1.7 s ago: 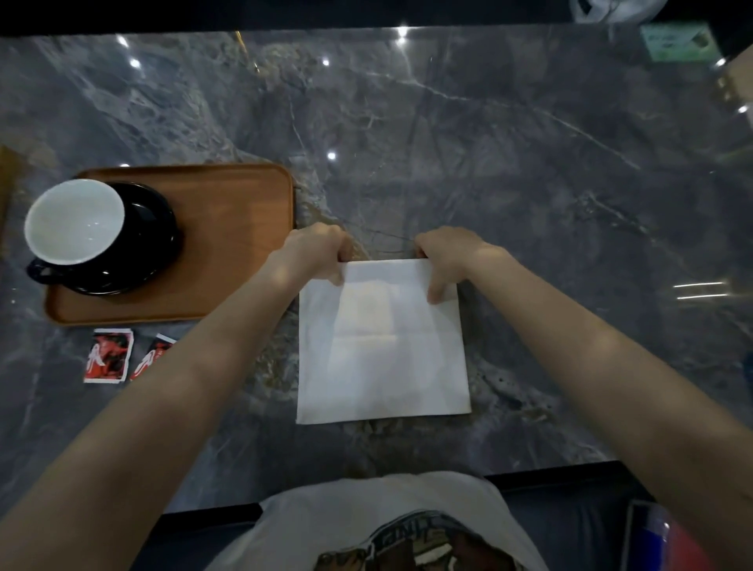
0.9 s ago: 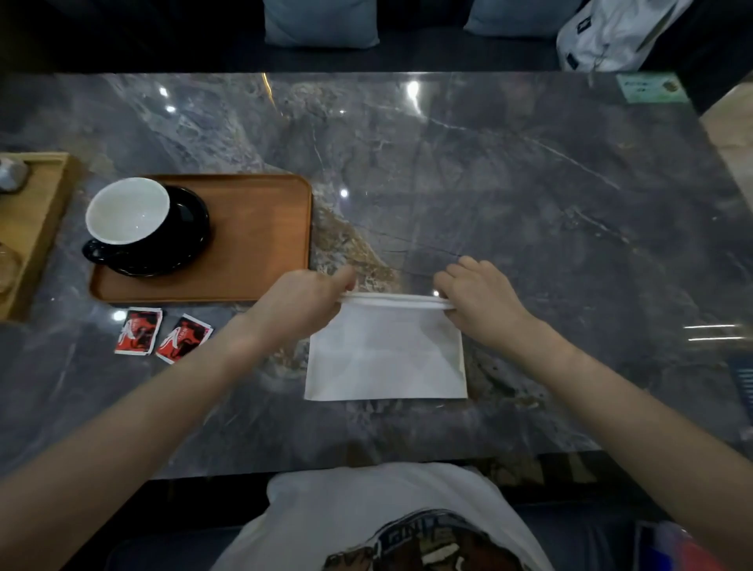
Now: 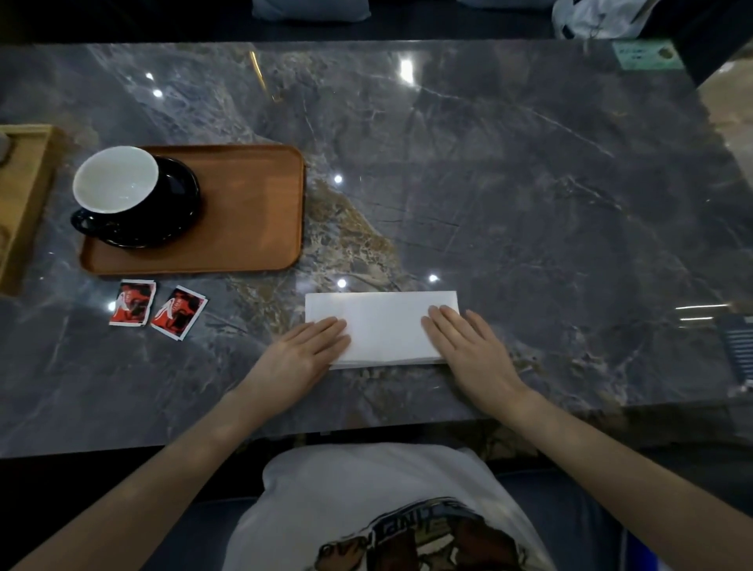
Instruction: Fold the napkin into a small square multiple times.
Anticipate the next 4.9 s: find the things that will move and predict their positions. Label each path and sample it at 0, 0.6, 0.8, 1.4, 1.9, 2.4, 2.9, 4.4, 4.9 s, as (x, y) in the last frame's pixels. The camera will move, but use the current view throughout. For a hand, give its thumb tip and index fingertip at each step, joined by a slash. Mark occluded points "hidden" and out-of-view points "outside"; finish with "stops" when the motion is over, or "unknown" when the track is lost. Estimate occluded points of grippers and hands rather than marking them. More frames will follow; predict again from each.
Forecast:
white napkin: (381, 328) (381, 328) (382, 328) (384, 328) (390, 328) (387, 330) (384, 326) (342, 316) (345, 320)
left hand: (327, 360)/(340, 342) (336, 360)/(339, 345) (341, 360)/(338, 355) (382, 334)/(368, 300) (346, 332)/(322, 303) (380, 341)/(366, 309) (434, 374)/(395, 303) (357, 344)/(347, 332) (315, 321)/(301, 312)
right hand: (461, 347)/(437, 323) (454, 355)/(439, 321) (441, 359)/(433, 318) (390, 317)/(400, 284) (443, 319)/(455, 284) (443, 311)/(454, 295) (443, 294)/(441, 291) (373, 289)/(365, 295) (351, 284)/(359, 295)

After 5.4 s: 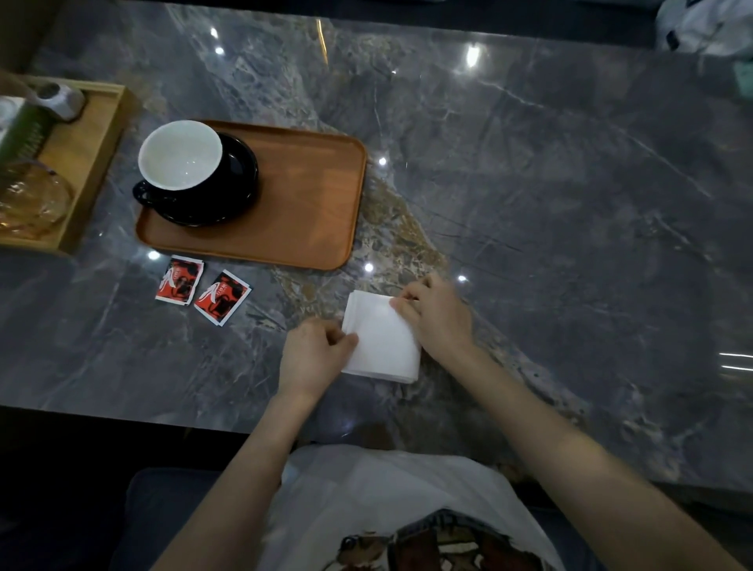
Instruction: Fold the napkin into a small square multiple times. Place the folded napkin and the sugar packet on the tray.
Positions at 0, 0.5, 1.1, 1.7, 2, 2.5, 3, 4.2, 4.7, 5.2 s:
white napkin: (382, 337) (390, 341) (385, 336) (382, 334) (387, 338) (378, 327) (330, 198) (316, 163) stops
left hand: (351, 331)/(341, 349) (375, 328)/(377, 295) (377, 326)/(377, 289) (358, 344)/(349, 302) (358, 347)/(346, 301) (358, 330)/(341, 292) (304, 202)/(322, 209) (287, 152)/(273, 133) (296, 187)/(289, 178) (177, 249)/(188, 245)
right hand: (396, 295)/(403, 297) (403, 302)/(407, 300) (384, 331)/(400, 292) (388, 357)/(395, 325) (406, 346)/(428, 308) (388, 318)/(390, 303) (344, 180)/(342, 180) (341, 142)/(356, 153) (335, 188)/(351, 171) (239, 239)/(236, 243)

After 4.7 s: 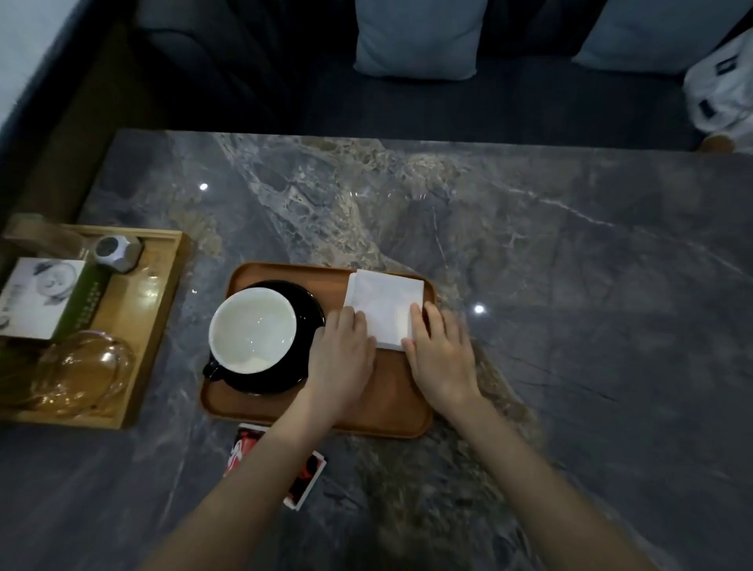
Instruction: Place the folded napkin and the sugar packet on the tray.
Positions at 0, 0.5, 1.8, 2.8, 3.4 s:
red sugar packet: (245, 446) hidden (282, 416) (389, 404) (389, 406)
red sugar packet: (301, 477) (301, 477) (360, 427) (391, 419) hidden
left hand: (367, 340)/(356, 327) (258, 451)/(267, 441) (262, 431)/(261, 410) (376, 394)/(380, 381) (377, 394)/(374, 378)
right hand: (408, 338)/(420, 311) (326, 439)/(320, 437) (377, 423)/(381, 426) (425, 398)/(425, 383) (410, 404)/(417, 382)

